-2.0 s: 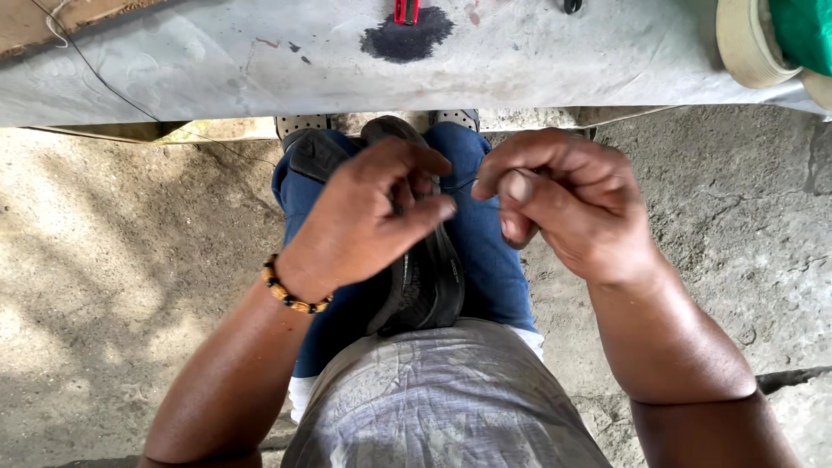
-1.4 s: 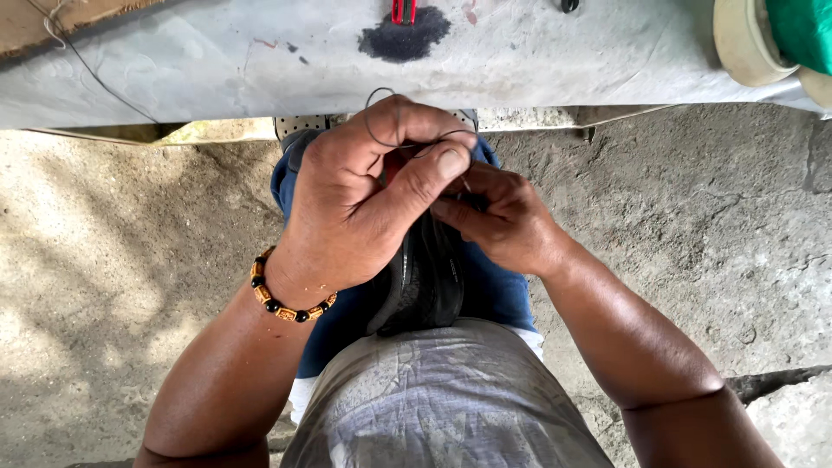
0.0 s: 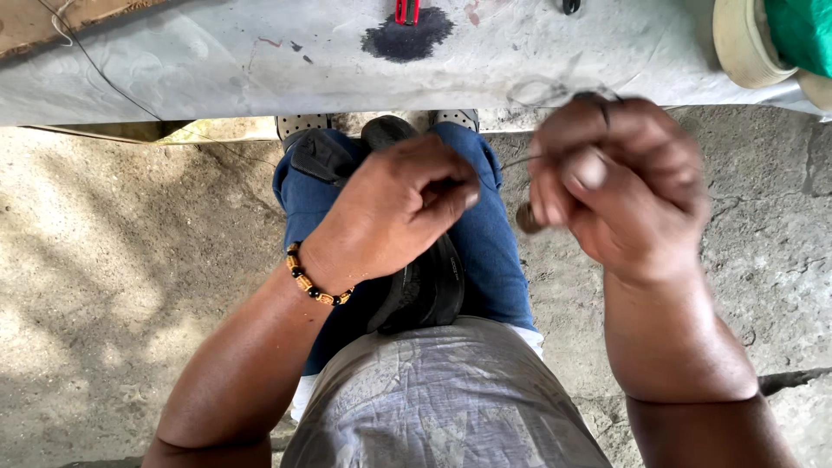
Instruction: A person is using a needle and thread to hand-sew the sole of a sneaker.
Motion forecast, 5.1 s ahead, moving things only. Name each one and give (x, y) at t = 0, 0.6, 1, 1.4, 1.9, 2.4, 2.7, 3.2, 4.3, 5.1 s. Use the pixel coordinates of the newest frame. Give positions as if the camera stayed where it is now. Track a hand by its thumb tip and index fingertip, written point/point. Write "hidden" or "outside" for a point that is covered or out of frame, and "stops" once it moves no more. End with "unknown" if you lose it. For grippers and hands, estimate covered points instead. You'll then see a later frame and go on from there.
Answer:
black Nike sneaker: (419, 247) (407, 223) (410, 222) (406, 219) (405, 219) (405, 221) (405, 217) (400, 220) (398, 218) (413, 224)
sewing awl with wooden handle: (553, 189) (453, 213) (458, 208) (448, 205) (441, 203) (506, 184) (461, 222) (459, 228) (423, 211) (469, 204)
black sewing thread: (520, 160) (441, 208) (449, 189) (441, 185) (435, 179) (436, 169) (437, 162) (438, 150) (438, 150) hidden
left hand: (473, 196)/(468, 201) (338, 220)/(343, 200) (345, 227)/(340, 230) (347, 234)/(356, 219) (340, 225)/(329, 250) (364, 267)/(355, 260) (426, 253)/(425, 240) (413, 244)/(411, 224) (406, 240)/(404, 231) (371, 241)/(367, 215)
right hand: (555, 157)/(541, 145) (431, 232)/(456, 216) (422, 244)/(457, 230) (416, 245)/(448, 227) (416, 242)/(450, 224) (491, 194)/(479, 174) (483, 242)/(461, 209) (486, 248)/(459, 219) (461, 212)/(430, 209) (482, 201)/(462, 201)

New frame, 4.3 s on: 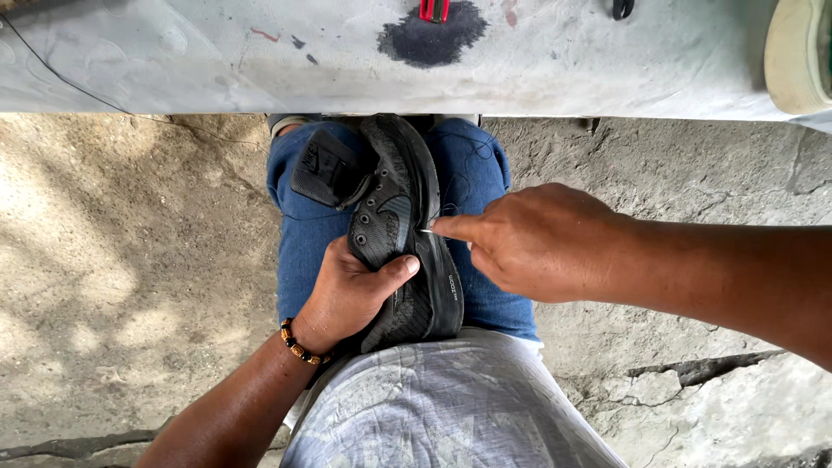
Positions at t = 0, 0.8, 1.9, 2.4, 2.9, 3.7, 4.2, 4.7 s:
black Nike sneaker: (404, 231) (424, 245) (424, 245) (425, 248) (417, 243) stops
sewing awl with wooden handle: (435, 233) (485, 225) (451, 234) (448, 235) (457, 223) (472, 228) (471, 225) (467, 237)
black sewing thread: (451, 211) hidden hidden hidden hidden (486, 177) (486, 165) (486, 165)
left hand: (414, 259)/(411, 247) (378, 263)/(374, 235) (348, 324)/(360, 313) (407, 244)/(428, 251) (381, 266)/(398, 249) (396, 265)/(402, 262) (372, 272)/(374, 283) (374, 276)/(375, 283)
right hand: (480, 240)/(442, 228) (501, 225)/(477, 219) (459, 239)/(464, 239) (452, 240)/(464, 238) (452, 259)/(476, 250) (489, 238)/(474, 221) (495, 226)/(479, 223) (483, 244)/(466, 236)

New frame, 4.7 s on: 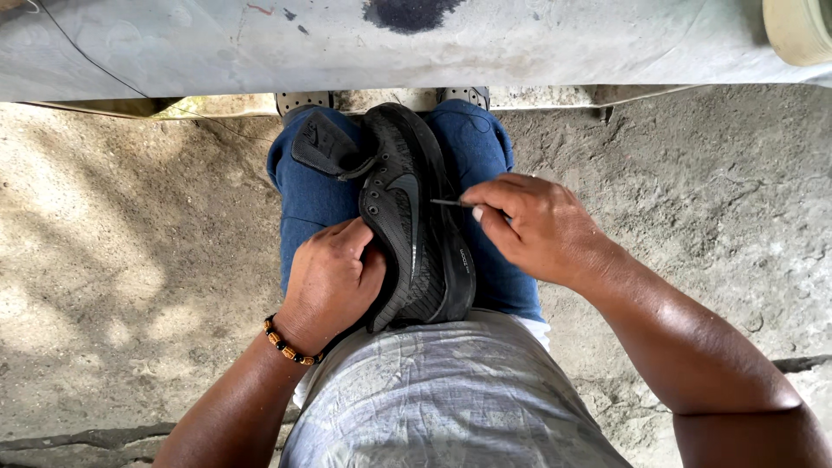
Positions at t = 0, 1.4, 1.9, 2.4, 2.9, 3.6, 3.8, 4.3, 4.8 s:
sewing awl with wooden handle: (462, 204) (460, 188) (458, 198) (475, 203) (471, 203) (468, 204) (489, 209) (518, 264) (499, 169)
black sewing thread: (473, 126) (474, 144) (470, 143) (472, 151) (467, 153) (467, 153) (482, 217) (466, 212) (443, 156)
left hand: (372, 246)/(374, 253) (348, 243)/(355, 243) (341, 238)/(351, 236) (342, 237)/(351, 233) (338, 237)/(348, 233) (342, 234)/(349, 227) (352, 217)/(349, 201) (438, 131)/(443, 132) (437, 143)/(434, 107)
right hand: (477, 209)/(460, 203) (482, 192)/(467, 187) (477, 199)/(462, 198) (498, 204)/(488, 206) (491, 209)/(482, 206) (487, 201)/(478, 204) (513, 220)/(488, 231) (517, 287)/(491, 249) (464, 180)/(459, 182)

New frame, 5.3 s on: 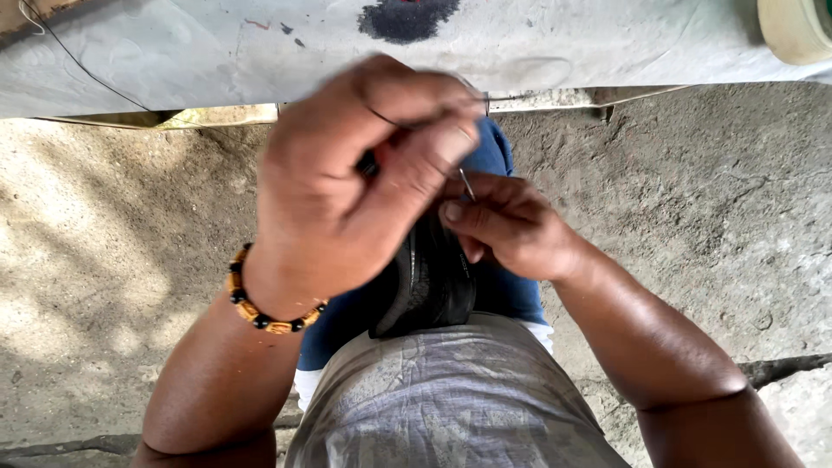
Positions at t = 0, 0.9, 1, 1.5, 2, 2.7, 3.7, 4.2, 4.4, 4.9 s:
black Nike sneaker: (424, 241) (424, 241) (424, 241) (424, 241) (424, 241) (409, 220) stops
sewing awl with wooden handle: (469, 191) (464, 207) (479, 202) (464, 206) (574, 189) (449, 203) (510, 202) (469, 222) (473, 205) (492, 220)
black sewing thread: (442, 117) (451, 205) (456, 208) (451, 208) (525, 210) (444, 213) (463, 200) (446, 215) (450, 211) (456, 219)
left hand: (454, 129)/(464, 110) (346, 219)/(345, 215) (343, 223)/(338, 224) (325, 260)/(322, 269) (354, 250)/(357, 248) (344, 226)/(322, 232) (353, 242)/(347, 245) (354, 232)/(352, 230) stops
right hand: (459, 202)/(460, 228) (466, 209)/(459, 196) (482, 206)/(479, 211) (473, 196)/(453, 171) (535, 215)/(542, 236) (418, 233)/(458, 221) (492, 192)/(497, 167) (459, 221)/(454, 216) (463, 208)/(459, 203) (479, 223)/(486, 235)

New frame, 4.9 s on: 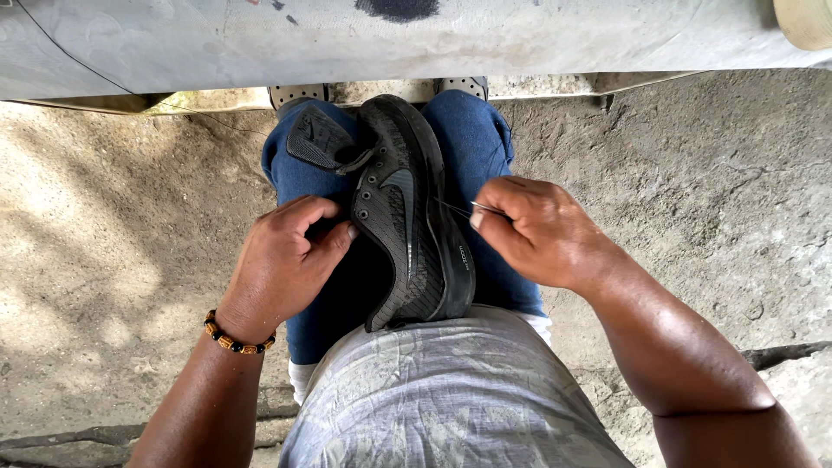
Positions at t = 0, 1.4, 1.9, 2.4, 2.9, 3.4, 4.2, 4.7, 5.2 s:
sewing awl with wooden handle: (491, 209) (509, 201) (551, 205) (443, 195) (577, 159) (484, 227) (498, 213) (497, 208) (496, 203)
black sewing thread: (455, 208) (466, 197) (458, 230) (449, 200) (501, 167) (469, 190) (464, 201) (461, 225) (492, 177)
left hand: (349, 219)/(346, 219) (352, 225)/(347, 223) (350, 227)/(349, 224) (329, 205)/(296, 226) (295, 198)/(275, 190) (368, 249)/(364, 251) (361, 240)/(363, 243) (359, 240)/(362, 240) (355, 223)/(356, 211)
right hand: (478, 212)/(485, 224) (479, 201)/(469, 177) (501, 217)/(502, 252) (417, 224)/(458, 216) (515, 178)/(519, 158) (461, 234)/(457, 212) (474, 218)/(474, 208) (484, 238)/(493, 256) (513, 231)/(503, 220)

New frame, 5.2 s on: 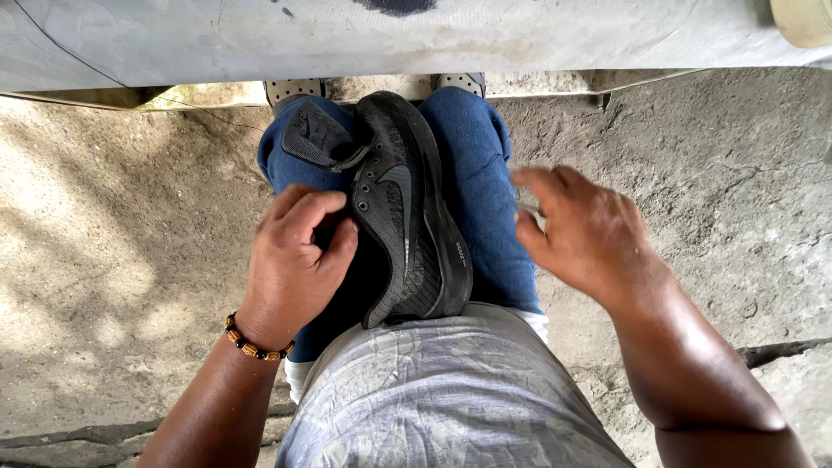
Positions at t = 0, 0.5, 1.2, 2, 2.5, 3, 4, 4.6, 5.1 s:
black Nike sneaker: (407, 205) (405, 203) (402, 195) (399, 195) (394, 194) (392, 196) (396, 193) (403, 201) (406, 203)
sewing awl with wooden handle: (492, 201) (491, 195) (464, 225) (462, 210) (448, 198) (421, 193) (438, 185) (440, 202) (432, 202)
left hand: (350, 221)/(351, 209) (368, 222)/(379, 212) (413, 244)/(414, 218) (401, 241)/(405, 223) (402, 232)/(407, 225) (395, 228)/(380, 234) (406, 215)/(410, 185) (328, 272)/(337, 280) (373, 214)/(383, 210)
right hand: (508, 230)/(499, 219) (489, 214)/(465, 215) (481, 248)/(459, 212) (485, 226)/(457, 198) (488, 214)/(448, 189) (468, 204)/(427, 184) (463, 194)/(436, 180) (458, 209)/(440, 194) (439, 202)/(446, 204)

